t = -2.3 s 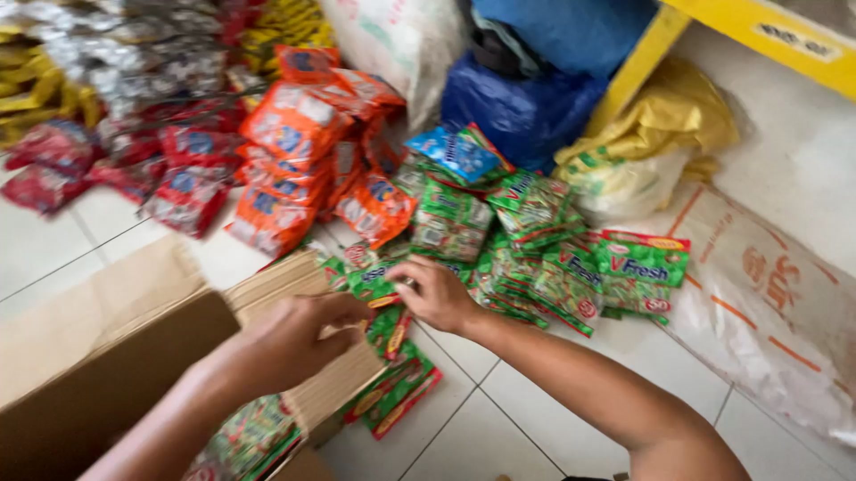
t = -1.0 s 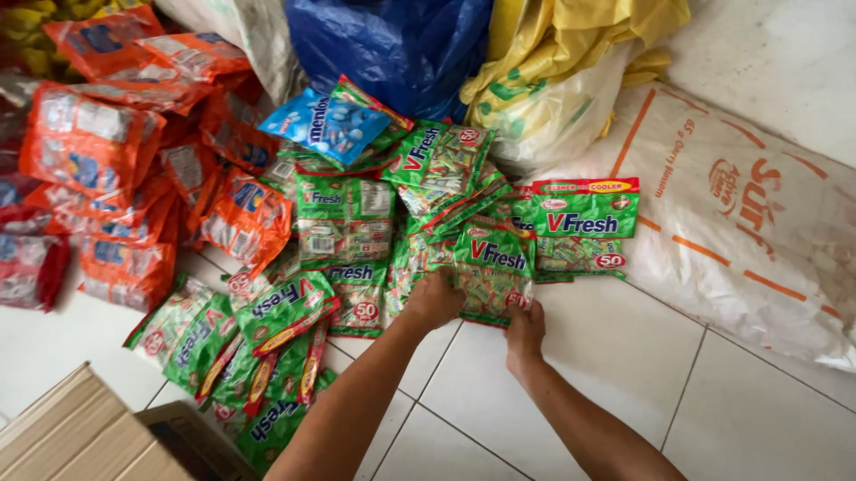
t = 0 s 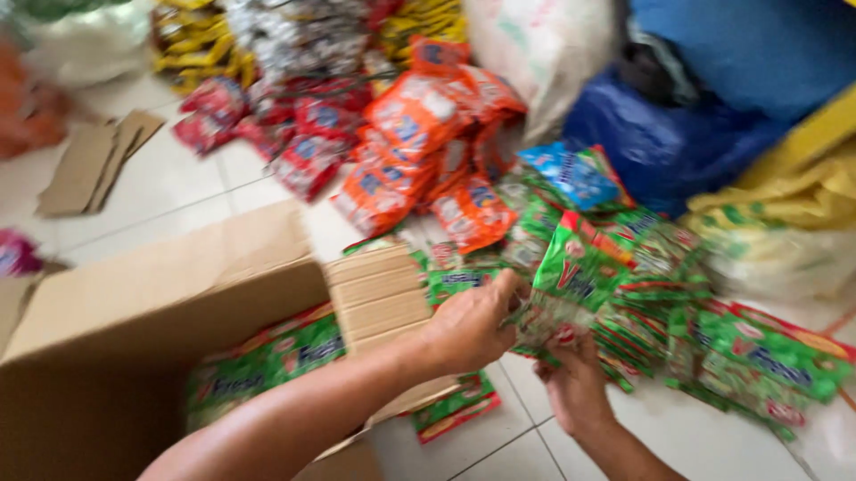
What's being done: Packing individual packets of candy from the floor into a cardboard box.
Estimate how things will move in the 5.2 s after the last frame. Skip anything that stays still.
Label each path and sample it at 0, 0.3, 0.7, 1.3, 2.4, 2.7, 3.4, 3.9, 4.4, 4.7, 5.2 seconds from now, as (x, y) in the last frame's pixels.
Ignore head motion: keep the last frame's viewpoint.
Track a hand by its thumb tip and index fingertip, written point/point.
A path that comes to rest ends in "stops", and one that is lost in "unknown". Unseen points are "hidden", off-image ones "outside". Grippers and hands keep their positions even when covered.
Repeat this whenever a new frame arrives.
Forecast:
green VFresh candy packet: (568, 287) (384, 245) (165, 287) (189, 351) (234, 385) (239, 381) (251, 383) (229, 390) stops
left hand: (508, 331)/(518, 294) (328, 312)/(326, 256) (147, 359)/(136, 312) (164, 408)/(160, 366) (221, 429)/(223, 424) (226, 435)/(230, 428) (227, 472)/(239, 461) (252, 415)/(254, 402) (407, 432)/(418, 401) (508, 382)/(524, 368) (551, 361)/(543, 329)
right hand: (554, 346)/(567, 328) (454, 307)/(461, 282) (287, 326)/(286, 314) (266, 374)/(285, 365) (295, 400)/(298, 388) (297, 397)/(301, 387) (283, 406)/(316, 386) (247, 382)/(278, 370) (527, 280)/(527, 293) (638, 297)/(635, 305) (650, 341)/(642, 344)

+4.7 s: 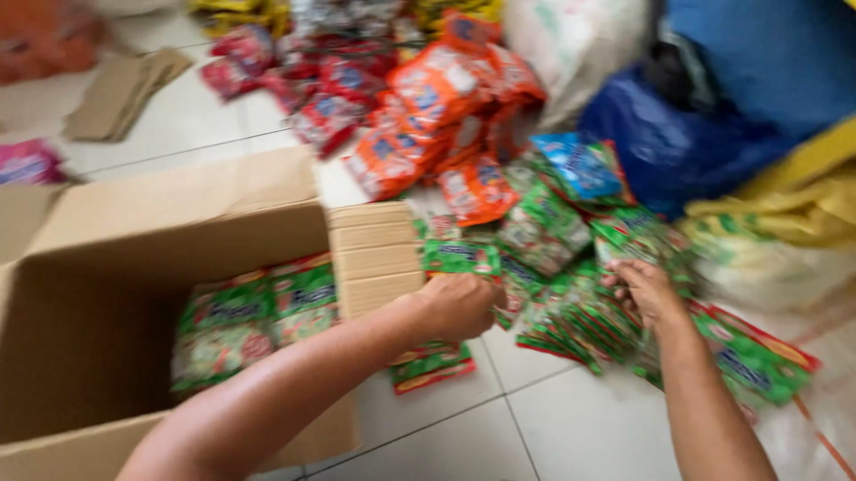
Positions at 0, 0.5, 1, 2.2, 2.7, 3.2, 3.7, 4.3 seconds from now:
green VFresh candy packet: hidden hidden (561, 302) (567, 290) (564, 292) (594, 242) (514, 230) (331, 269)
left hand: (486, 317)/(501, 308) (528, 314)/(525, 286) (504, 248)/(490, 222) (532, 289)/(527, 277) (548, 286)/(536, 282) (563, 258)/(558, 244) (435, 285)/(447, 238) (245, 331)/(257, 301)
right hand: (615, 260)/(612, 268) (623, 306)/(616, 309) (555, 263)/(564, 256) (564, 303)/(556, 290) (570, 321)/(560, 313) (566, 294)/(560, 273) (528, 302)/(524, 276) (356, 326)/(355, 316)

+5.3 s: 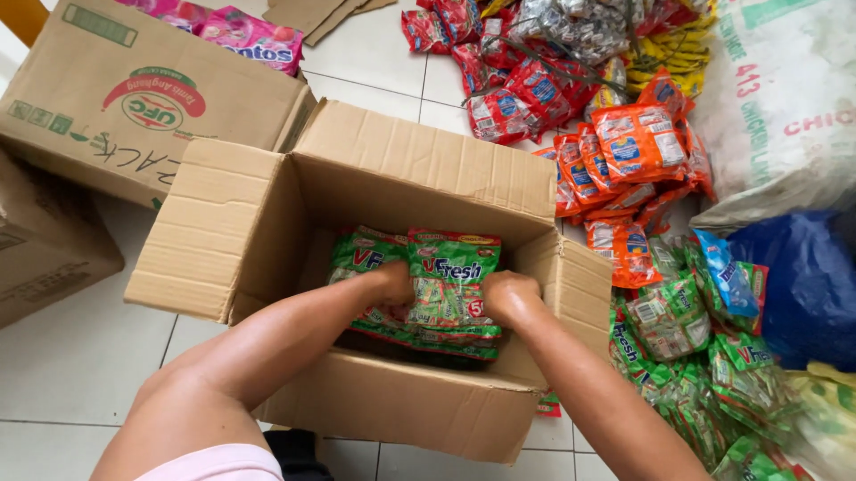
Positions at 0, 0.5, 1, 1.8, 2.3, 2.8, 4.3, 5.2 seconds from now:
green VFresh candy packet: (452, 283) (458, 293) (460, 293) (461, 294) (498, 309) stops
green VFresh candy packet: (749, 374) (749, 374) (749, 374) (749, 374) (749, 374) (749, 374) (745, 367) (731, 377)
left hand: (410, 306)/(403, 307) (416, 316)/(413, 299) (410, 320)/(411, 296) (416, 356)/(424, 345) (498, 319)/(486, 317) (687, 459)/(697, 441) (739, 397)/(726, 400) (688, 384)/(677, 362)
right hand: (496, 301)/(495, 296) (498, 316)/(497, 310) (491, 337)/(489, 326) (478, 362)/(463, 345) (535, 297)/(525, 277) (689, 374)/(679, 359) (810, 389)/(825, 383) (743, 394)/(762, 393)

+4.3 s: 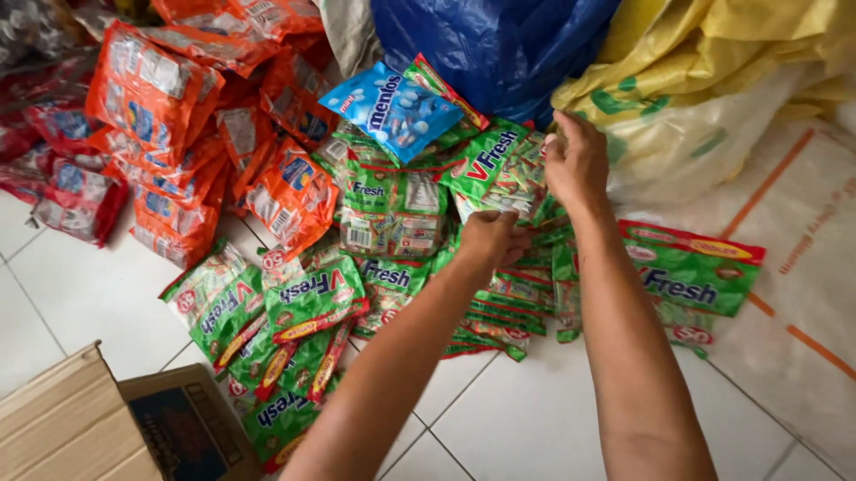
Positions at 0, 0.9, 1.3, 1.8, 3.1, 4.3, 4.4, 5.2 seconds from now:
green VFresh candy packet: (685, 283) (685, 283) (685, 283) (685, 283) (626, 397) (488, 360) (468, 363) outside
green VFresh candy packet: (502, 171) (498, 197) (433, 299) (384, 350) stops
left hand: (516, 211)/(519, 219) (480, 242)/(460, 229) (432, 353)/(415, 341) (382, 405)/(337, 387) (599, 412)/(586, 389) (462, 386)/(466, 367) (438, 398)/(441, 371) outside
right hand: (553, 133)/(560, 110) (516, 206)/(541, 173) (460, 319)/(474, 273) (575, 274)/(597, 253) (642, 390)/(622, 375) (550, 359)/(532, 329) (539, 355)/(519, 321) outside

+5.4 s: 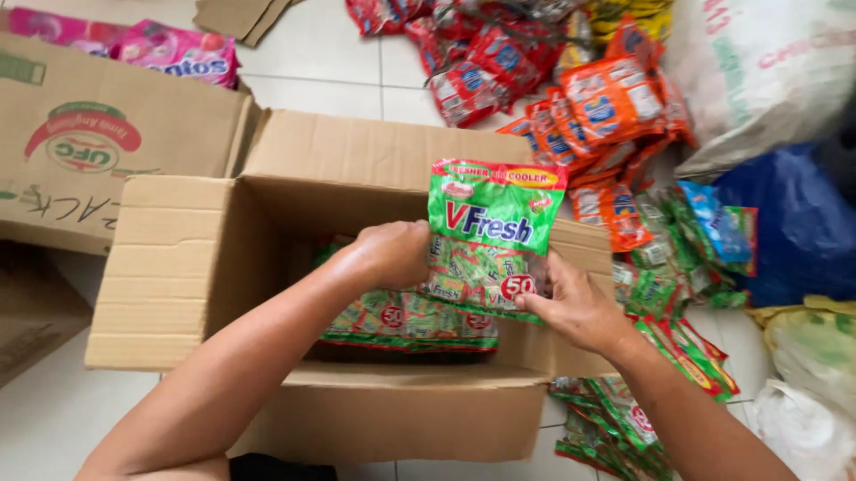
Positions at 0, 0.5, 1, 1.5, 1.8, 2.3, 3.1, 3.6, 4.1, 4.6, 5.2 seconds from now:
green VFresh candy packet: (491, 238) (419, 243) (375, 266) (363, 269) (361, 269) (361, 274) (334, 271) stops
green VFresh candy packet: (635, 394) (635, 394) (635, 394) (635, 394) (635, 394) (635, 394) (635, 394) (635, 394) (632, 377) (636, 382) (704, 382)
left hand: (421, 269)/(415, 247) (355, 274)/(355, 260) (316, 284)/(319, 272) (313, 291)/(317, 281) (311, 295)/(310, 288) (313, 292)/(306, 283) (543, 316)/(541, 288) (699, 390)/(692, 334) (597, 362)/(586, 322) (615, 377)/(601, 359) (712, 434)/(698, 384)
right hand: (519, 298)/(517, 265) (449, 283)/(459, 269) (406, 302)/(406, 303) (387, 302)/(400, 301) (390, 303)/(402, 304) (392, 307)/(410, 292) (626, 272)/(618, 269) (681, 381)/(674, 395) (647, 422)/(639, 435) (648, 415)/(644, 429) (674, 417)/(655, 398)

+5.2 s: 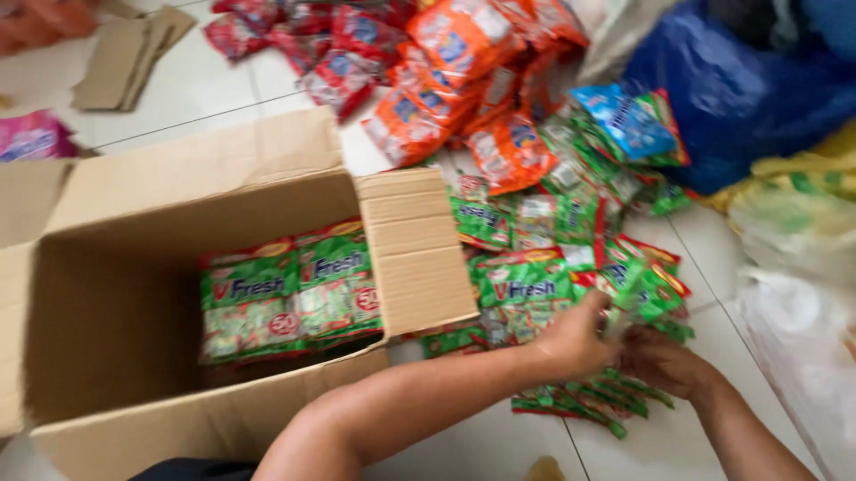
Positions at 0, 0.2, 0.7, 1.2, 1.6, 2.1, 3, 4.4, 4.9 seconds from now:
green VFresh candy packet: (631, 297) (640, 285) (448, 186) (245, 240) (263, 267) (301, 293) (312, 285) (317, 277) (317, 277)
left hand: (622, 354)/(604, 304) (593, 340)/(605, 300) (313, 242)/(305, 198) (226, 286)/(233, 267) (254, 306)/(257, 298) (286, 318)/(279, 310) (295, 319)/(280, 304) (506, 368)/(510, 303) (512, 322)/(487, 299)
right hand: (619, 343)/(602, 329) (625, 320)/(602, 300) (478, 252)/(471, 226) (266, 274)/(291, 253) (279, 289)/(304, 273) (322, 286)/(329, 289) (329, 281)/(334, 274) (540, 251)/(539, 235) (557, 309)/(563, 303)

